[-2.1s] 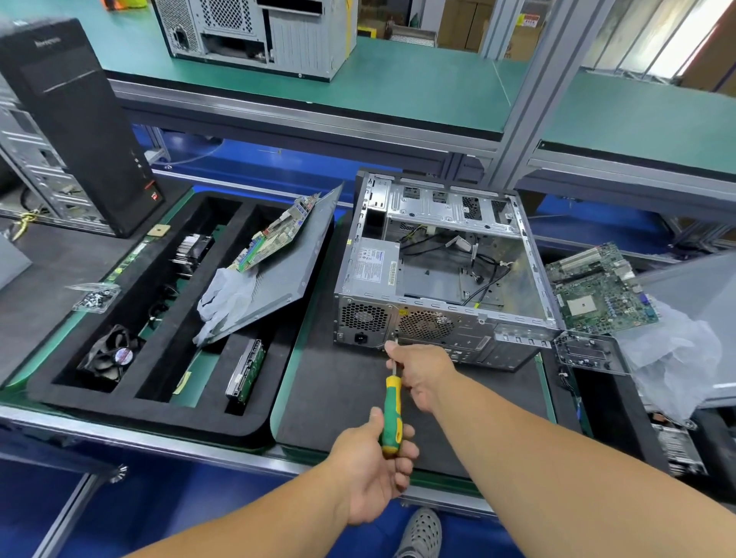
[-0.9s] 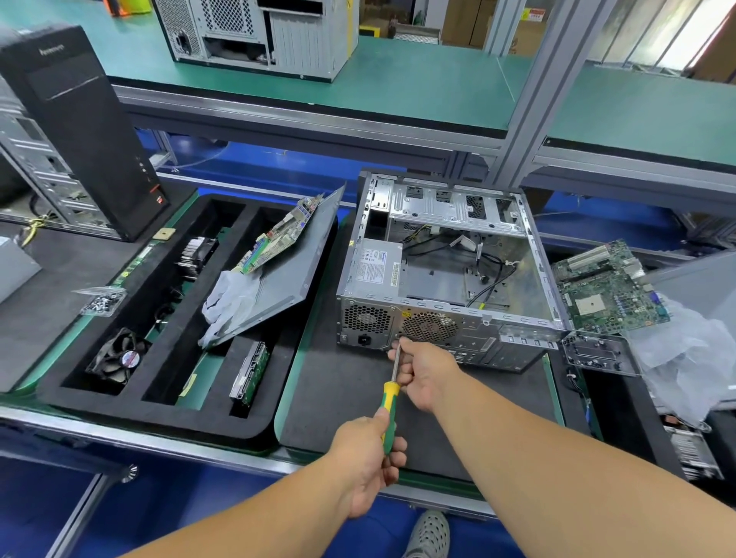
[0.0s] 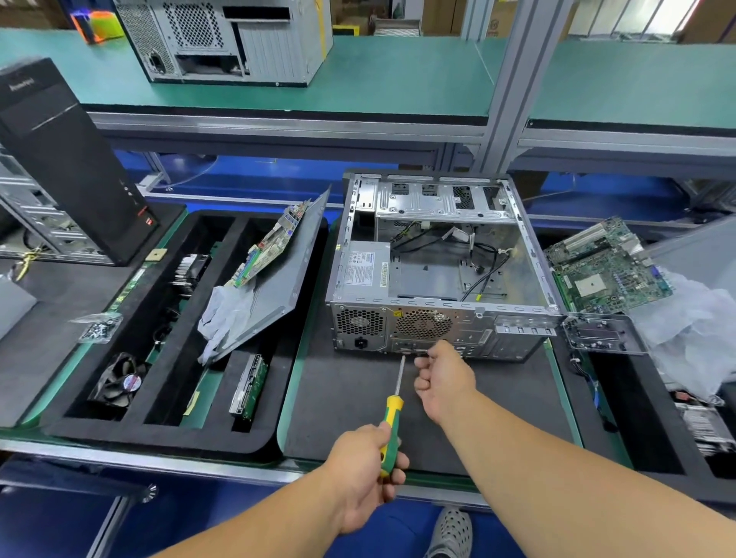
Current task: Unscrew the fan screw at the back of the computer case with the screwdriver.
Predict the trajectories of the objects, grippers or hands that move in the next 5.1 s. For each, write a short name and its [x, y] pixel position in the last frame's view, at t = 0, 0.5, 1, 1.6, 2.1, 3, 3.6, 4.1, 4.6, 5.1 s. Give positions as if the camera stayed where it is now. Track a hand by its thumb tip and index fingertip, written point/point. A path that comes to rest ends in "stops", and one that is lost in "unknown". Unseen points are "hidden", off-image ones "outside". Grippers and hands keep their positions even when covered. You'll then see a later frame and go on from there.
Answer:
green and yellow screwdriver: [393, 415] [436, 409] [448, 404] [446, 404] [441, 399] [445, 406] [463, 403] [445, 404] [442, 403] [452, 403]
left hand: [384, 429]/[399, 446] [430, 430]/[437, 429] [455, 423]/[449, 427] [453, 424]/[441, 425] [464, 423]/[428, 416] [428, 420]/[447, 432] [461, 409]/[488, 426] [431, 401]/[464, 429] [426, 405]/[458, 428] [450, 409]/[471, 417]
right hand: [425, 357]/[425, 356] [446, 356]/[431, 357] [447, 353]/[432, 353] [445, 355]/[430, 354] [446, 355]/[428, 353] [435, 351]/[435, 358] [440, 350]/[434, 361] [429, 351]/[432, 359] [433, 350]/[428, 363] [432, 345]/[430, 358]

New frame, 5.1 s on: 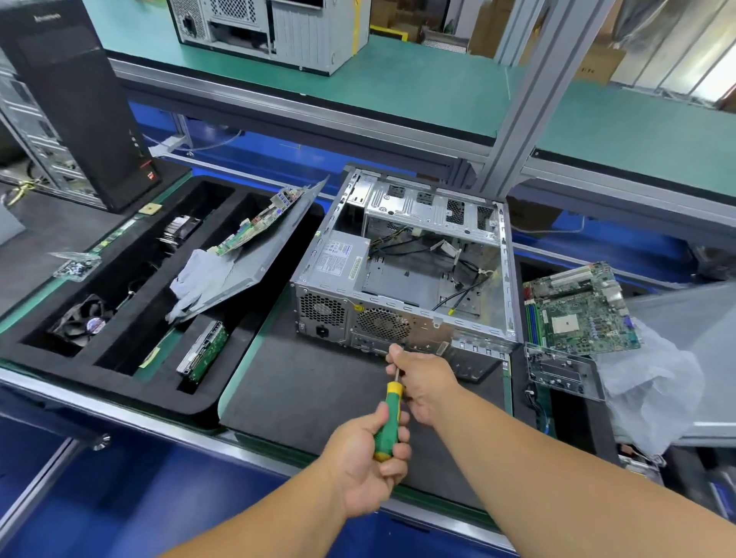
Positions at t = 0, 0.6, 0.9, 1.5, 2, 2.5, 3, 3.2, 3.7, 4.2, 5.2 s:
green and yellow screwdriver: [392, 406] [392, 408] [387, 404] [387, 407] [391, 406] [385, 405] [391, 408] [385, 408] [385, 407] [385, 408] [363, 411]
left hand: [389, 411]/[407, 424] [385, 409]/[406, 432] [385, 403]/[392, 428] [371, 404]/[397, 428] [387, 406]/[409, 420] [368, 402]/[397, 426] [385, 415]/[403, 426] [394, 423]/[379, 429] [396, 416]/[385, 433] [389, 418]/[391, 439] [343, 420]/[370, 456]

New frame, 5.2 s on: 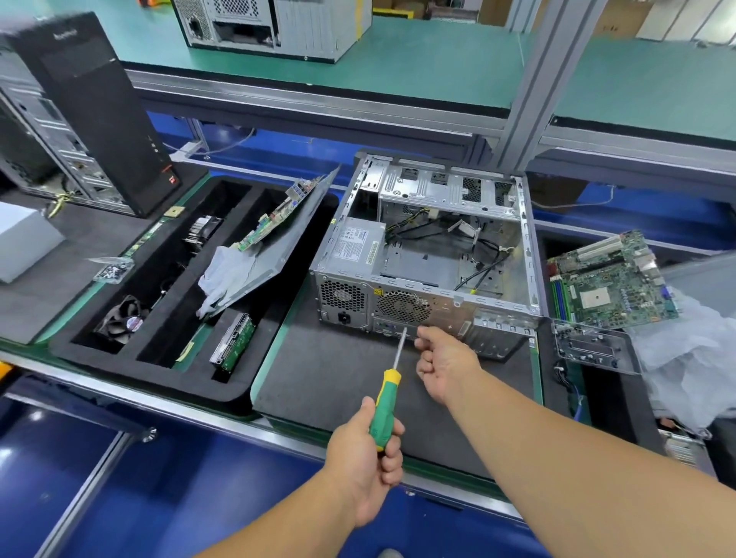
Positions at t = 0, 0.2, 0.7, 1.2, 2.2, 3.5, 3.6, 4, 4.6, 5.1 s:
green and yellow screwdriver: [389, 391] [389, 388] [399, 376] [420, 364] [434, 368] [423, 366] stops
left hand: [369, 401]/[398, 434] [369, 398]/[398, 433] [373, 385]/[405, 424] [404, 383]/[425, 407] [422, 378]/[446, 402] [414, 353]/[433, 394] [437, 366]/[412, 390] [420, 367]/[448, 396] [408, 361]/[445, 397] [404, 355]/[440, 394]
right hand: [416, 333]/[419, 334] [417, 332]/[422, 339] [431, 347]/[426, 344] [429, 319]/[413, 317] [431, 310]/[413, 318] [420, 303]/[414, 322] [419, 303]/[416, 323] [455, 286]/[446, 318] [428, 277]/[433, 288] [434, 269]/[451, 286]

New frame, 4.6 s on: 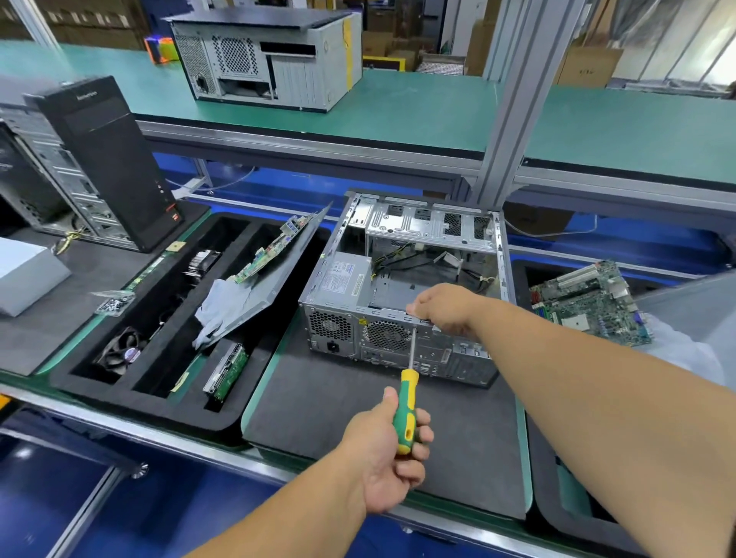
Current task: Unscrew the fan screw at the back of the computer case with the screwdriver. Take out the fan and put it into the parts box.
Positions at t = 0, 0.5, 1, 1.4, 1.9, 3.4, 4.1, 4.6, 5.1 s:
green and yellow screwdriver: [408, 392] [405, 391] [399, 388] [399, 389] [399, 390] [391, 399] [412, 423] [452, 411] [524, 373]
black case fan with cable: [392, 323] [396, 316] [412, 292] [468, 280] [483, 390] [457, 438] stops
left hand: [389, 388]/[424, 422] [386, 382]/[419, 420] [387, 377]/[416, 410] [394, 380]/[412, 409] [407, 386]/[409, 405] [397, 400]/[396, 417] [415, 428]/[401, 446] [453, 415]/[435, 425] [521, 380]/[526, 384]
right hand: [409, 307]/[414, 317] [415, 300]/[430, 315] [438, 275]/[444, 294] [507, 290]/[504, 299] [515, 407]/[527, 438] [431, 366]/[416, 369] [450, 368]/[446, 380] [502, 395]/[499, 380] [593, 395]/[574, 376]

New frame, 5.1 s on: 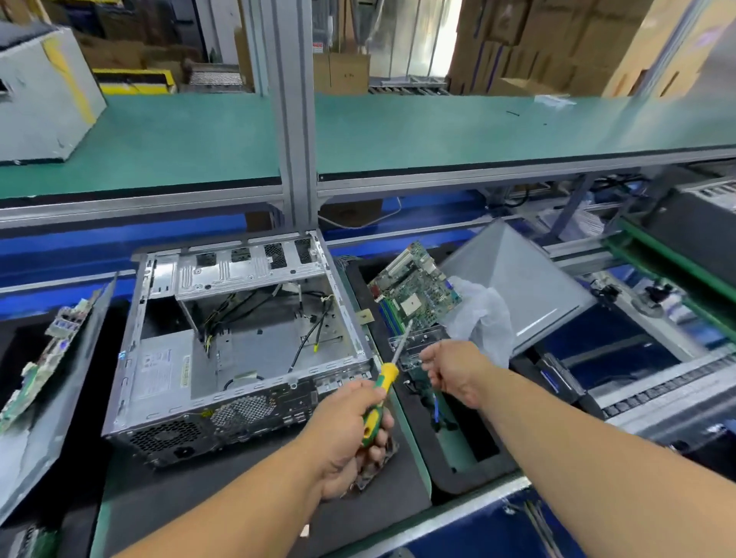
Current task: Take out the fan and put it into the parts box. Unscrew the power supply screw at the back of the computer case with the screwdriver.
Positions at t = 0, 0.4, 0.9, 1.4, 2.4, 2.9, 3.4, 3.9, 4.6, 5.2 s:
green and yellow screwdriver: [382, 388] [393, 325] [393, 307] [359, 322] [354, 395] [354, 396] [278, 381] [147, 518] [130, 535] [125, 532]
black case fan with cable: [373, 458] [373, 458] [373, 458] [361, 447] [470, 383] [448, 427] [427, 438] [396, 456] stops
left hand: [382, 396]/[387, 398] [398, 334]/[402, 333] [398, 314]/[404, 311] [365, 332]/[370, 328] [356, 410]/[362, 404] [350, 421]/[357, 407] [283, 414]/[285, 392] [171, 550]/[156, 528] [151, 548]/[131, 551] [145, 547]/[124, 555]
right hand: [439, 368]/[422, 360] [437, 340]/[421, 343] [437, 321]/[424, 322] [368, 429]/[381, 416] [484, 401]/[492, 394] [460, 438]/[462, 437] [288, 315]/[290, 338] [127, 471]/[143, 483] [128, 476]/[118, 479] [125, 472]/[113, 476]

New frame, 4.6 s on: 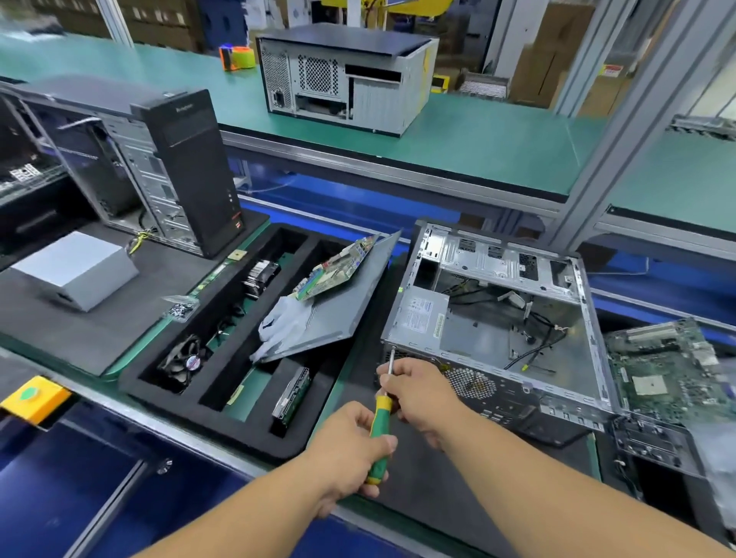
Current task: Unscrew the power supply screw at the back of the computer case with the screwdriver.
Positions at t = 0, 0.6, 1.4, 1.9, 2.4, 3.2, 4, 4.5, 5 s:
green and yellow screwdriver: [382, 419] [381, 414] [374, 406] [370, 403] [372, 405] [374, 414] [368, 411] stops
left hand: [393, 438]/[377, 430] [390, 434]/[374, 429] [376, 410]/[366, 421] [377, 416]/[369, 431] [391, 425]/[369, 430] [376, 403]/[389, 435] [371, 392]/[385, 428] [366, 400]/[393, 432] [366, 403]/[382, 431]
right hand: [386, 378]/[379, 376] [385, 374]/[377, 372] [379, 373]/[372, 369] [374, 365]/[377, 371] [375, 360]/[375, 366] [389, 359]/[375, 362] [377, 359]/[376, 366] [384, 362]/[378, 365] [392, 357]/[379, 353]

